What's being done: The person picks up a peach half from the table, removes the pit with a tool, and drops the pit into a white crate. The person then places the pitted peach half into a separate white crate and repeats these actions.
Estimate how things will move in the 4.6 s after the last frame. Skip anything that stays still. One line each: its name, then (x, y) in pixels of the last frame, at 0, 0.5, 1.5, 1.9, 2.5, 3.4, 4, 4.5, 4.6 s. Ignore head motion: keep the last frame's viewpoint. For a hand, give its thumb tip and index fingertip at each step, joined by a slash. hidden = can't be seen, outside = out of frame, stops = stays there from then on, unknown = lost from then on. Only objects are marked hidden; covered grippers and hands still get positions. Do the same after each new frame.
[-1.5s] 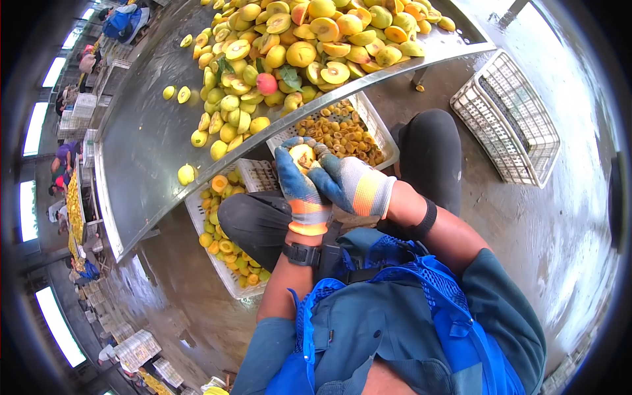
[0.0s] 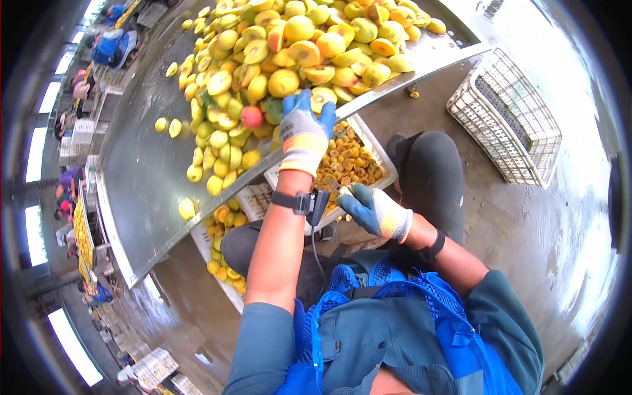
metal pitting tool: (339, 189) (344, 160) (299, 212) (301, 217) (316, 235) (318, 226) (335, 199) (349, 165) (340, 163)
yellow peach half: (322, 99) (297, 131) (289, 201) (295, 202) (307, 207) (225, 233) hidden hidden hidden
orange-yellow peach half: hidden (320, 97) (320, 97) (320, 97) (320, 97) (320, 97) (320, 97) (298, 126) (292, 146)
left hand: (330, 105)/(311, 94) (299, 131)/(288, 119) (265, 209)/(276, 190) (261, 202)/(283, 192) (274, 202)/(302, 197) (211, 239)/(214, 220) (321, 116)/(302, 97) (293, 122)/(291, 111) (267, 141)/(284, 126)
right hand: (342, 200)/(347, 204) (344, 177)/(345, 181) (300, 224)/(306, 220) (318, 243)/(309, 232) (313, 225)/(324, 250) (321, 240)/(329, 232) (335, 210)/(344, 204) (349, 178)/(350, 182) (341, 177)/(342, 182)

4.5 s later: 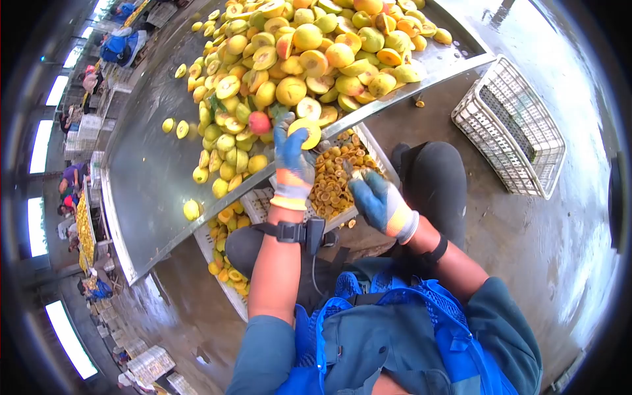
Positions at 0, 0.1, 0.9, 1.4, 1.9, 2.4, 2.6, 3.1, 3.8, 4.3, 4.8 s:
metal pitting tool: (353, 173) (344, 171) (310, 216) (310, 225) (311, 235) (327, 242) (328, 242) (320, 222) (332, 205) (330, 193) (327, 209)
orange-yellow peach half: (304, 133) (297, 153) (298, 214) (302, 218) (305, 219) (318, 220) (317, 219) hidden hidden hidden hidden
yellow-green peach half: (286, 143) (286, 143) (286, 143) (286, 143) (286, 143) (286, 143) (286, 143) (286, 143) (286, 139) (274, 181) (293, 206)
left hand: (300, 129)/(297, 118) (274, 147)/(290, 133) (275, 211)/(288, 198) (299, 207)/(303, 204) (276, 209)/(300, 205) (295, 208)/(317, 210) (296, 203)/(313, 207) (217, 227)/(210, 221) (287, 138)/(275, 131) (255, 180)/(273, 165) (272, 197)/(290, 188)
right hand: (353, 186)/(353, 190) (344, 185)/(345, 190) (310, 227)/(315, 222) (313, 235)/(320, 232) (313, 235)/(323, 253) (323, 232)/(329, 253) (324, 234)/(333, 257) (319, 230)/(333, 227) (328, 213)/(336, 201) (328, 205)/(343, 198) (325, 220)/(335, 212)

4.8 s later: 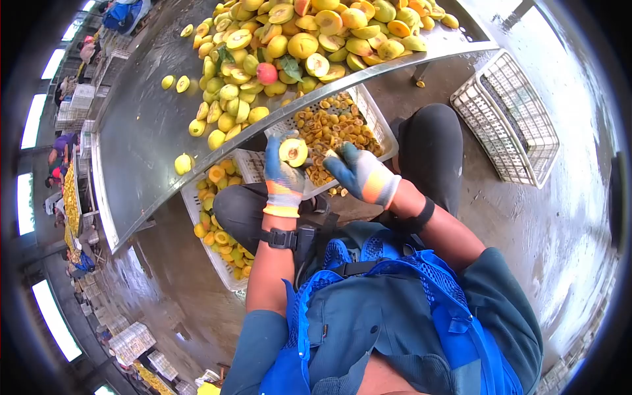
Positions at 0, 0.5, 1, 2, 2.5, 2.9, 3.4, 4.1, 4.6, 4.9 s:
metal pitting tool: (330, 154) (316, 162) (311, 168) (306, 174) (322, 183) (324, 187) (323, 189) (316, 162) (330, 149) (306, 140)
yellow-green peach half: (293, 152) (303, 161) (301, 162) (300, 163) (312, 165) (315, 170) (313, 171) hidden hidden hidden
red-skinned peach half: (267, 73) (267, 73) (267, 73) (267, 73) (267, 73) (267, 73) (267, 73) (267, 73) (261, 83) (264, 127)
left hand: (274, 140)/(292, 134) (283, 154)/(296, 141) (281, 154)/(297, 147) (281, 158)/(296, 153) (289, 155)/(312, 155) (298, 159)/(313, 160) (291, 157)/(313, 159) (271, 146)/(265, 136) (271, 80)/(254, 76) (240, 124)/(271, 122)
right hand: (328, 163)/(338, 159) (318, 173)/(329, 175) (312, 176)/(313, 177) (311, 179)/(314, 187) (318, 173)/(328, 196) (321, 178)/(330, 201) (321, 179)/(327, 201) (314, 170)/(323, 169) (327, 156)/(335, 160) (305, 154)/(310, 152)

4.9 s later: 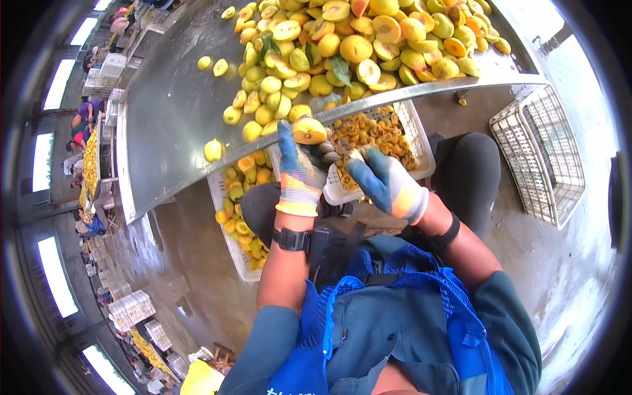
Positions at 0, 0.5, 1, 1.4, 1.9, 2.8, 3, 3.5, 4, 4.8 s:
metal pitting tool: (354, 156) (347, 172) (345, 181) (342, 189) (337, 196) (341, 204) (354, 214) (347, 206) (357, 178) (331, 164)
red-skinned peach half: (308, 131) (334, 168) (336, 178) (331, 187) (331, 184) (337, 190) (345, 192) (252, 207) hidden hidden
pale yellow peach half: hidden hidden hidden hidden hidden hidden hidden hidden (296, 82) (313, 162)
left hand: (283, 124)/(316, 127) (310, 156)/(329, 151) (314, 163)/(332, 154) (310, 169)/(332, 161) (301, 171)/(325, 166) (313, 176)/(335, 175) (323, 178)/(343, 176) (242, 192)/(246, 182) (276, 77)/(291, 91) (288, 161)/(301, 136)
right hand: (351, 171)/(354, 168) (347, 187)/(358, 186) (346, 192)/(354, 191) (344, 193)/(348, 212) (342, 204)/(346, 202) (344, 205)/(354, 226) (352, 204)/(358, 226) (351, 213)/(345, 228) (358, 189)/(365, 186) (333, 181)/(338, 169)

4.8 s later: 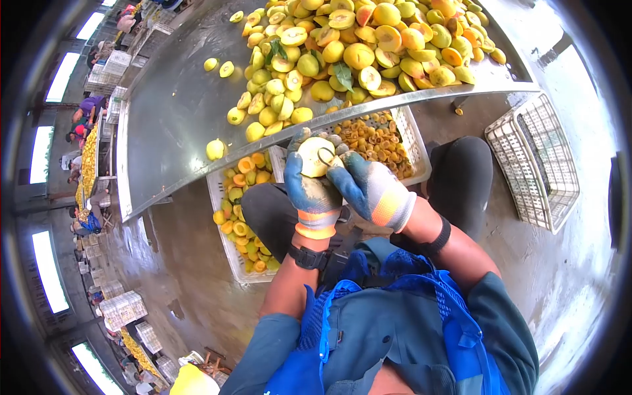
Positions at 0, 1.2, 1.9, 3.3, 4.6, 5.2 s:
metal pitting tool: (333, 160) (335, 181) (333, 191) (343, 201) (357, 181) (385, 163)
pale yellow peach half: (316, 157) (326, 176) (328, 178) (340, 191) (208, 207) hidden
left hand: (293, 154)/(305, 133) (318, 178)/(320, 162) (299, 162)/(324, 161) (317, 171)/(341, 179) (204, 193)/(194, 192) (379, 79)/(363, 71)
right hand: (335, 174)/(339, 166) (335, 193)/(339, 192) (337, 199)/(336, 208) (342, 205)/(352, 223) (355, 196)/(367, 186) (379, 168)/(386, 170)

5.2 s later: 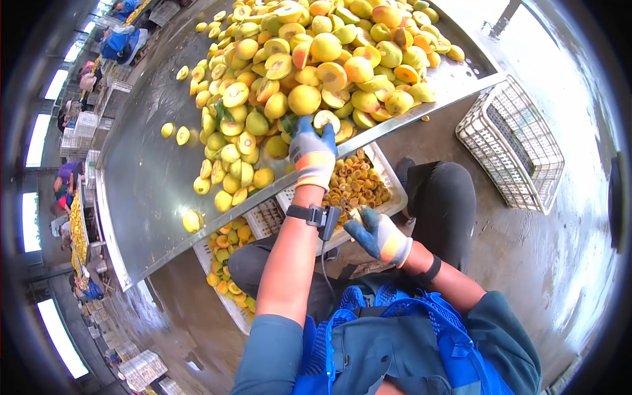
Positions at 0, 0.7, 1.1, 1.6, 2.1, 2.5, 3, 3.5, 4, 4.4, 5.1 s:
metal pitting tool: (354, 215) (316, 226) (311, 244) (311, 252) (312, 251) (315, 259) (316, 268) (322, 253) (332, 209) (336, 208) (351, 201)
pale yellow peach half: (326, 122) (300, 227) (301, 245) (302, 247) (303, 246) (310, 253) (313, 256) (233, 266) (277, 241) hidden hidden
large yellow peach half: hidden (320, 134) (320, 134) (320, 134) (320, 134) (320, 134) (320, 134) (320, 134) (320, 134) (320, 134) (286, 180)
left hand: (332, 124)/(313, 118) (274, 228)/(285, 212) (279, 241)/(293, 227) (280, 243)/(297, 232) (285, 245)/(299, 233) (317, 243)/(313, 240) (279, 233)/(313, 243) (213, 256)/(226, 246) (285, 238)/(274, 227) (224, 224)/(223, 218) (280, 177)/(283, 162)
right hand: (349, 223)/(357, 221) (317, 243)/(326, 230) (314, 259)/(318, 246) (311, 264)/(313, 263) (312, 261)/(314, 259) (321, 266)/(327, 268) (319, 268)/(330, 285) (326, 260)/(330, 269) (314, 228)/(328, 206) (324, 227)/(336, 215) (347, 222)/(349, 211)

